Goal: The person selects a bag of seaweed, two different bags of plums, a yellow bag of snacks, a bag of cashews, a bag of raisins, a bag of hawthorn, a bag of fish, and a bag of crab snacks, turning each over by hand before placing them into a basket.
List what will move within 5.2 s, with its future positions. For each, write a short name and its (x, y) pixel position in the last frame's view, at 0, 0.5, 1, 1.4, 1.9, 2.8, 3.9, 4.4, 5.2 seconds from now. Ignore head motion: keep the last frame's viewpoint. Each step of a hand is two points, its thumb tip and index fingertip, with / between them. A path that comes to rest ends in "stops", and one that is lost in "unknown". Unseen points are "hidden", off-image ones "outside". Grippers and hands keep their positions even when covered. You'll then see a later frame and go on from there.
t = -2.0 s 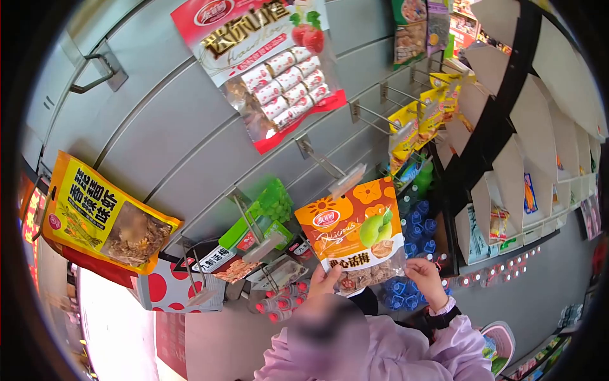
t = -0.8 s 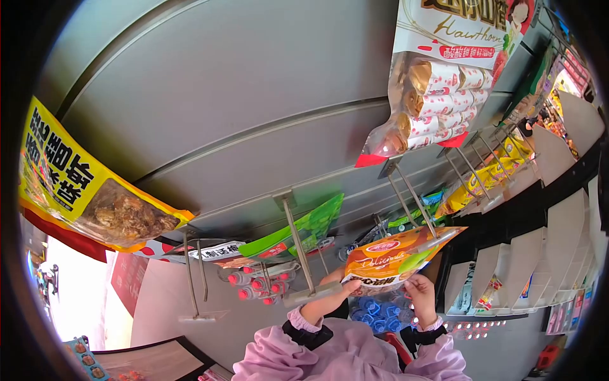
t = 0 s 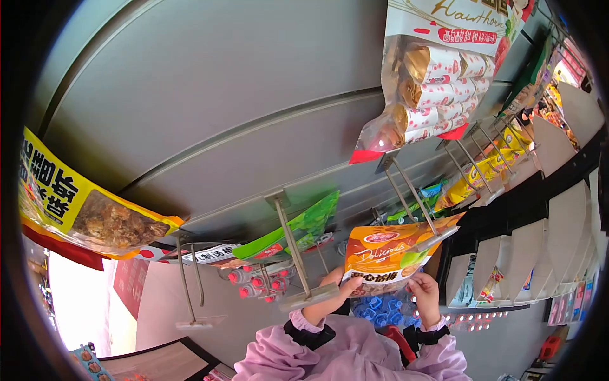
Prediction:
orange bag of preserved plums: (391, 255) (383, 235) (382, 228) (375, 211) stops
dark green bag of cashews: hidden hidden hidden hidden outside outside outside (524, 322) (578, 149)
left hand: (359, 279)/(360, 266) (359, 262)/(361, 250) (358, 248)/(358, 235) (353, 259)/(350, 241) (387, 317)/(392, 307) outside outside/(468, 379) (484, 350)/(493, 321) (573, 196)/(570, 153)
right hand: (411, 282)/(410, 276) (412, 265)/(411, 258) (413, 286)/(413, 275) (429, 327)/(430, 320) (429, 360)/(430, 353) outside outside (489, 370)/(484, 369) (558, 224)/(556, 222)

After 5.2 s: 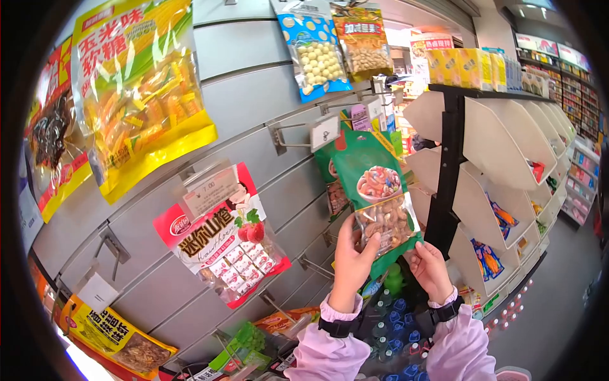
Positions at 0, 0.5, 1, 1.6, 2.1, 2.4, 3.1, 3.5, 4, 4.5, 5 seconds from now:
dark green bag of cashews: (374, 195) (379, 175) (381, 172) (373, 173) (358, 167) (360, 173) stops
left hand: (378, 236)/(358, 213) (379, 212)/(360, 189) (381, 206)/(362, 185) (370, 207)/(353, 190) (360, 218)/(346, 201) (412, 271)/(406, 252) outside outside outside outside outside
right hand: (420, 244)/(416, 246) (419, 221)/(415, 224) (420, 217)/(417, 221) (416, 215)/(411, 217) (446, 304)/(440, 300) (481, 365)/(478, 362) unknown

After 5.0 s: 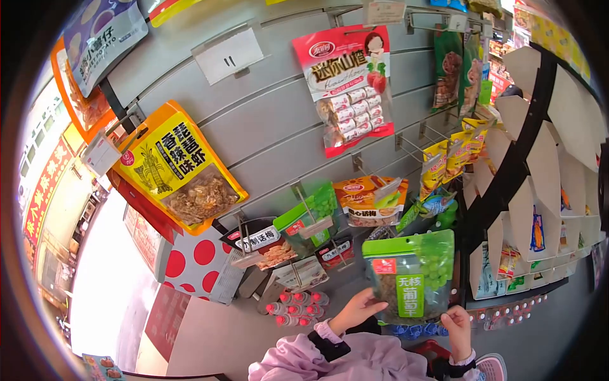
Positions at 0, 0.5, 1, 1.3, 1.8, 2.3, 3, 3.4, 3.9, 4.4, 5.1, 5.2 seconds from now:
light green bag of raisins: (410, 278) (349, 255) (330, 252) (331, 250) (332, 249) (324, 237) (318, 226) stops
left hand: (384, 306)/(387, 296) (338, 287)/(336, 278) (322, 282)/(318, 274) (321, 283)/(316, 277) (324, 284)/(310, 288) (318, 269)/(313, 266) (315, 261)/(308, 251) (338, 288)/(338, 280) (435, 335)/(440, 330) (447, 371)/(453, 369) (431, 360)/(436, 357) (432, 359)/(437, 357)
right hand: (442, 317)/(447, 318) (394, 277)/(396, 278) (376, 267)/(378, 266) (374, 266)/(376, 265) (376, 268)/(379, 268) (368, 256)/(370, 256) (409, 296)/(406, 291) (444, 326)/(442, 320) outside outside outside outside

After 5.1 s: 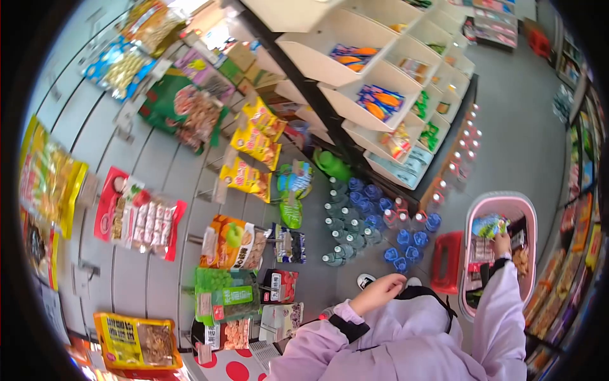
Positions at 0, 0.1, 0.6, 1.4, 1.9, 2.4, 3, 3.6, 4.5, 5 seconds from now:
round blue and green plum bag: (489, 227) (491, 226) (438, 209) (342, 249) (345, 243) (330, 204) (317, 195) (308, 188) (306, 181) (306, 182)
left hand: (400, 288)/(404, 280) (399, 287)/(404, 279) (396, 269)/(405, 264) (333, 272)/(336, 258) (332, 255)/(337, 246) (315, 212)/(317, 211) (308, 202)/(311, 201) (303, 196)/(307, 196) stops
right hand: (497, 231)/(496, 232) (501, 229)/(501, 231) (473, 229)/(474, 230) (385, 262)/(380, 254) (380, 243)/(378, 245) (356, 209)/(355, 209) (337, 197)/(338, 196) (324, 189)/(322, 189) (324, 181)/(321, 181) (326, 181)/(322, 180)

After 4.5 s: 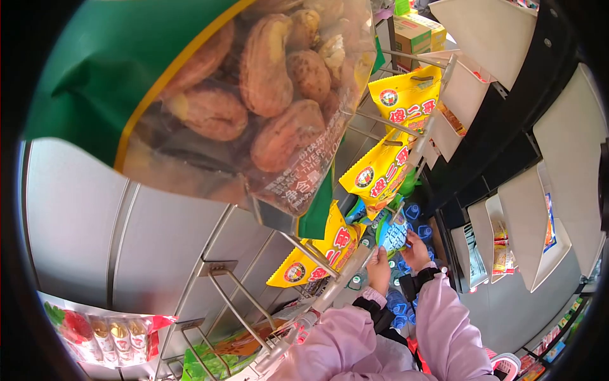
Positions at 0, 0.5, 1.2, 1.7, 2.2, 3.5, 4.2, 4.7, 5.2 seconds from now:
round blue and green plum bag: (392, 231) (390, 229) (384, 220) stops
round green plum bag: hidden hidden hidden outside outside outside (432, 329) (422, 267) (419, 222)
left hand: (382, 248)/(387, 244) (379, 245)/(378, 241) (389, 285)/(388, 278) (430, 342)/(433, 336) outside/(455, 380) outside (412, 344)/(418, 333) (411, 282)/(414, 273) (413, 236)/(414, 228)
right hand: (408, 235)/(404, 229) (408, 232)/(404, 225) (412, 311)/(408, 306) (439, 363)/(437, 358) outside outside (451, 348)/(448, 342) (438, 301)/(442, 287) (435, 257)/(441, 248)

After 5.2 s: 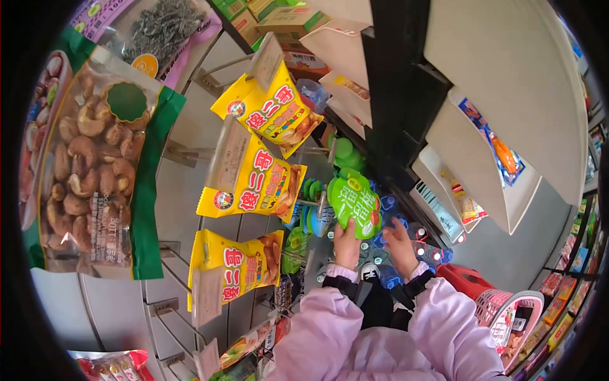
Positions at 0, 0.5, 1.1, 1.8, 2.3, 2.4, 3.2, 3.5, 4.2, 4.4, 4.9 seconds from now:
round green plum bag: (354, 204) (346, 188) (343, 178) (338, 176) (327, 163) (327, 163) (327, 163) (327, 163) (327, 163) (327, 163) hidden
red and white bag of hawthorn rolls: (501, 331) (501, 331) (501, 331) (501, 331) (501, 331) (501, 331) (501, 331) (501, 330) (522, 363) (513, 360) outside
left hand: (351, 220)/(351, 211) (345, 202)/(344, 196) (343, 196)/(344, 190) (341, 193)/(340, 188) (363, 223)/(356, 218) (374, 237)/(366, 230) (482, 356)/(484, 351) (465, 362)/(467, 356) (462, 370)/(464, 363) (470, 375)/(479, 366) outside
right hand: (385, 232)/(391, 219) (365, 210)/(369, 199) (362, 204)/(366, 193) (375, 233)/(378, 222) (435, 323)/(431, 315) (440, 329)/(437, 320) (504, 358)/(511, 354) (502, 347)/(500, 349) (524, 369)/(522, 371) outside outside

